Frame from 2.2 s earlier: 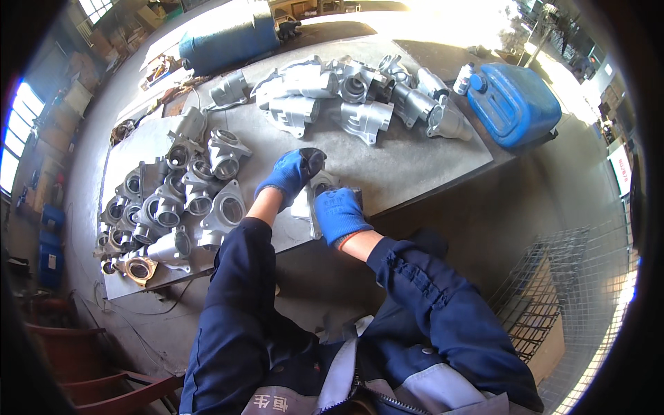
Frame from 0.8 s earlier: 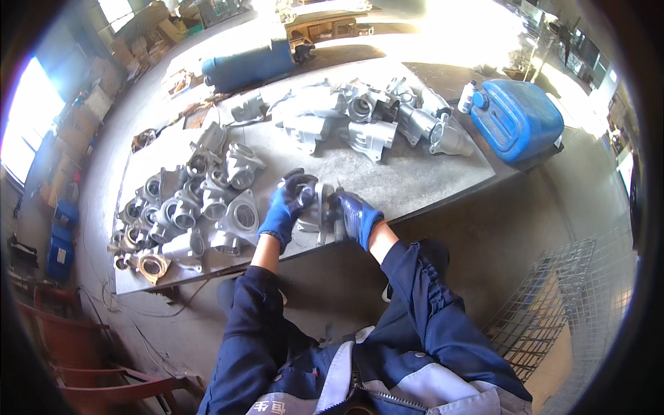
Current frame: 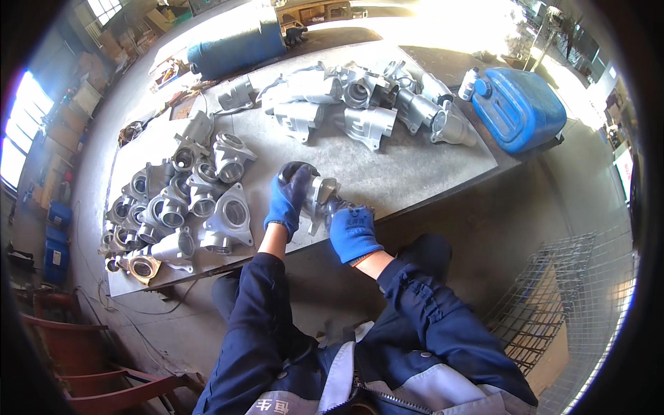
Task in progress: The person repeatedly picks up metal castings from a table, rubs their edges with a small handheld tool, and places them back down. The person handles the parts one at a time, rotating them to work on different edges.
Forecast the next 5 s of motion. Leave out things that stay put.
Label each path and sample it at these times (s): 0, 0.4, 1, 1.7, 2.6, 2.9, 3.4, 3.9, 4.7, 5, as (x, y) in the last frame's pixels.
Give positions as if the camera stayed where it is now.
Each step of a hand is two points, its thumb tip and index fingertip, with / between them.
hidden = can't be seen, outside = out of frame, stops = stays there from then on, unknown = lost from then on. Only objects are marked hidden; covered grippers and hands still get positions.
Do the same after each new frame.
silver flanged metal casting: (315, 198) (317, 192) (316, 181) (314, 183) (319, 193) (320, 196) (313, 202) (318, 199) stops
small handheld deburring tool: (340, 206) (347, 235) (344, 166) (328, 208) (341, 204) (334, 207) (329, 178) (341, 193) (352, 207) (352, 222)
left hand: (306, 170)/(311, 172) (306, 155)/(307, 163) (305, 141)/(301, 156) (303, 139)/(303, 152) (315, 153)/(314, 161) (311, 143)/(322, 156) (294, 209)/(305, 179) (304, 203)/(308, 178) (301, 197)/(305, 189) (298, 196)/(300, 187)
right hand: (333, 212)/(335, 214) (341, 233)/(347, 236) (339, 175)/(341, 171) (325, 214)/(327, 215) (331, 218)/(335, 206) (316, 215)/(323, 206) (324, 192)/(328, 182) (341, 203)/(345, 204) (344, 215)/(348, 215) (347, 227)/(347, 227)

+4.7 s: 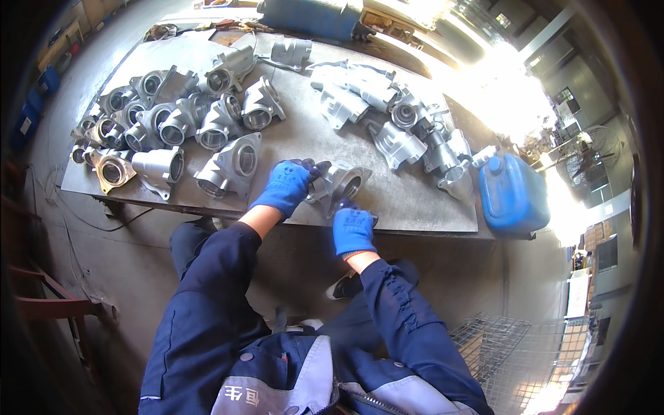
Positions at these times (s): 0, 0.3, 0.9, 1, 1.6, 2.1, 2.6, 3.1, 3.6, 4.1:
silver flanged metal casting: (338, 187) (337, 188) (332, 200) (333, 200) (337, 200) (339, 201) (339, 202) (179, 96) (176, 102) (222, 86)
small handheld deburring tool: (350, 209) (341, 222) (357, 227) (356, 214) (328, 218) (369, 187) (354, 251) (392, 251) (400, 248) (394, 246)
left hand: (312, 177)/(318, 172) (309, 175)/(314, 169) (299, 195)/(309, 181) (297, 196)/(307, 183) (301, 194)/(301, 187) (301, 196)/(311, 181) (318, 217)/(313, 202) (184, 114)/(185, 117) (158, 99)/(153, 103) (303, 100)/(303, 84)
right hand: (340, 213)/(342, 214) (334, 224)/(333, 224) (351, 226)/(354, 229) (353, 215)/(354, 220) (327, 226)/(330, 230) (366, 195)/(366, 195) (347, 241)/(343, 243) (396, 235)/(386, 235) (400, 233)/(388, 231) (408, 223)/(392, 220)

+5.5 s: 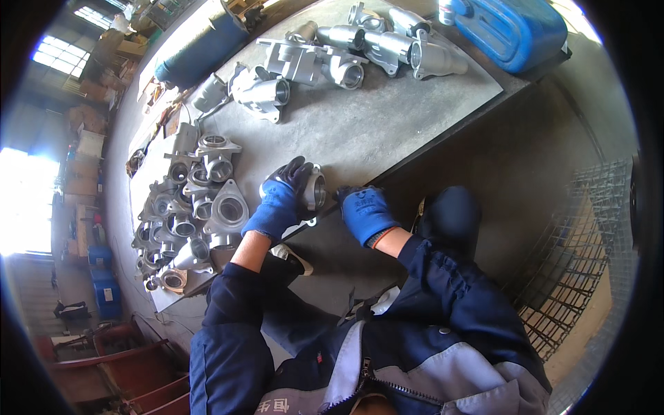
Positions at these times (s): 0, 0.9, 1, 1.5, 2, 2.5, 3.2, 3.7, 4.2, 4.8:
small handheld deburring tool: (347, 194) (365, 90) (357, 100) (326, 206) (325, 162) (347, 165) (338, 191) (333, 172) (325, 173) (330, 201)
left hand: (313, 210)/(310, 162) (309, 218)/(317, 179) (307, 218)/(309, 177) (302, 212)/(305, 168) (302, 210)/(304, 171) (306, 209)/(304, 168) (304, 211)/(304, 171) (300, 203)/(294, 161) (301, 210)/(297, 168) (303, 206)/(299, 167)
right hand: (344, 203)/(342, 198) (353, 110)/(361, 117) (353, 107)/(361, 110) (332, 212)/(337, 210) (330, 160)/(329, 157) (346, 174)/(349, 171) (341, 199)/(343, 199) (331, 177)/(335, 174) (326, 174)/(332, 175) (329, 202)/(332, 203)

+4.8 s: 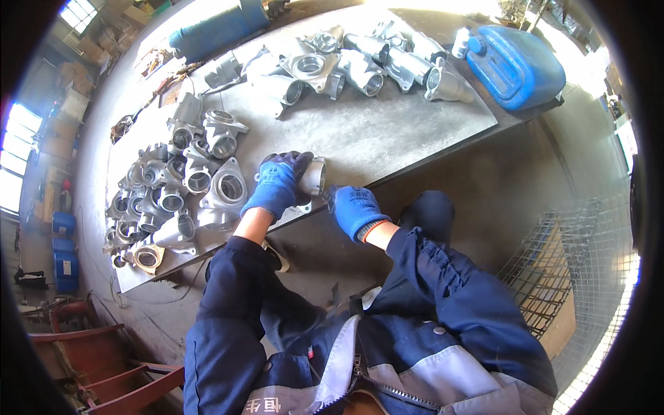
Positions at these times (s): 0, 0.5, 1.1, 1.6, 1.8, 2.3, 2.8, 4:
small handheld deburring tool: (333, 195) (321, 159) (344, 147) (344, 177) (338, 171) (341, 147) (339, 144) (366, 180)
silver flanged metal casting: (301, 179) (291, 172) (312, 169) (311, 167) (300, 174) (303, 157) (308, 160) (326, 170)
left hand: (305, 196)/(308, 158) (298, 164)/(291, 140) (297, 172)/(296, 159) (293, 166)/(293, 154) (285, 160)/(285, 147) (301, 177)/(292, 136) (307, 178)/(294, 144) (325, 206)/(312, 176)
right hand: (333, 195)/(334, 197) (312, 168)/(311, 169) (347, 150)/(348, 151) (342, 175)/(344, 178) (326, 173)/(326, 180) (341, 150)/(342, 150) (340, 149)/(341, 151) (365, 185)/(366, 181)

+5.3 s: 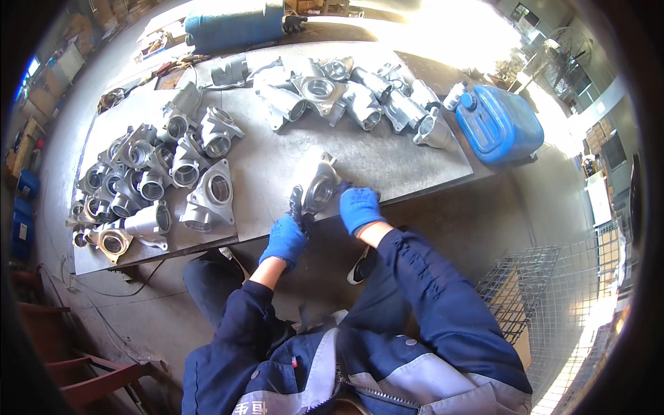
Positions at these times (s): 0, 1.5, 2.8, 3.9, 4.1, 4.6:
small handheld deburring tool: (345, 189) (322, 164) (315, 242) (324, 170) (314, 174) (310, 222)
silver flanged metal casting: (316, 184) (304, 174) (307, 179) (293, 185) (289, 185) (290, 172)
left hand: (308, 220)/(296, 186) (303, 212)/(284, 183) (299, 147)/(295, 141) (284, 162)/(283, 161) (287, 162)/(285, 162) (285, 139)/(284, 148)
right hand: (350, 196)/(349, 196) (317, 174)/(320, 170) (311, 242)/(315, 241) (309, 181)/(311, 172) (310, 182)/(311, 174) (306, 221)/(310, 222)

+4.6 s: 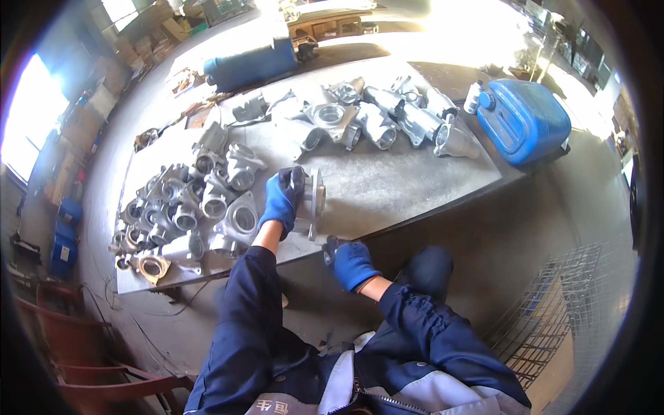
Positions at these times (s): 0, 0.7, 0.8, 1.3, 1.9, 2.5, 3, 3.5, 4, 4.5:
small handheld deburring tool: (331, 248) (331, 173) (327, 181) (323, 220) (338, 220) (343, 204) (344, 205) (348, 193) (344, 190) (371, 225)
silver flanged metal casting: (307, 202) (306, 187) (307, 185) (310, 186) (323, 205) (324, 214) (326, 208) (332, 209) (332, 207) (338, 204)
left hand: (298, 171)/(300, 180) (302, 154)/(305, 165) (302, 153)/(305, 164) (300, 153)/(305, 159) (322, 176)/(320, 179) (294, 231)/(306, 200) (303, 224)/(313, 198) (319, 221)/(318, 194) (320, 218)/(317, 194) (325, 219)/(321, 196)
right hand: (326, 248)/(331, 248) (329, 180)/(330, 181) (328, 186)/(329, 186) (322, 223)/(321, 225) (324, 232)/(330, 217) (342, 213)/(342, 209) (348, 213)/(349, 211) (350, 201)/(352, 200) (346, 199)/(347, 194) (365, 227)/(367, 226)

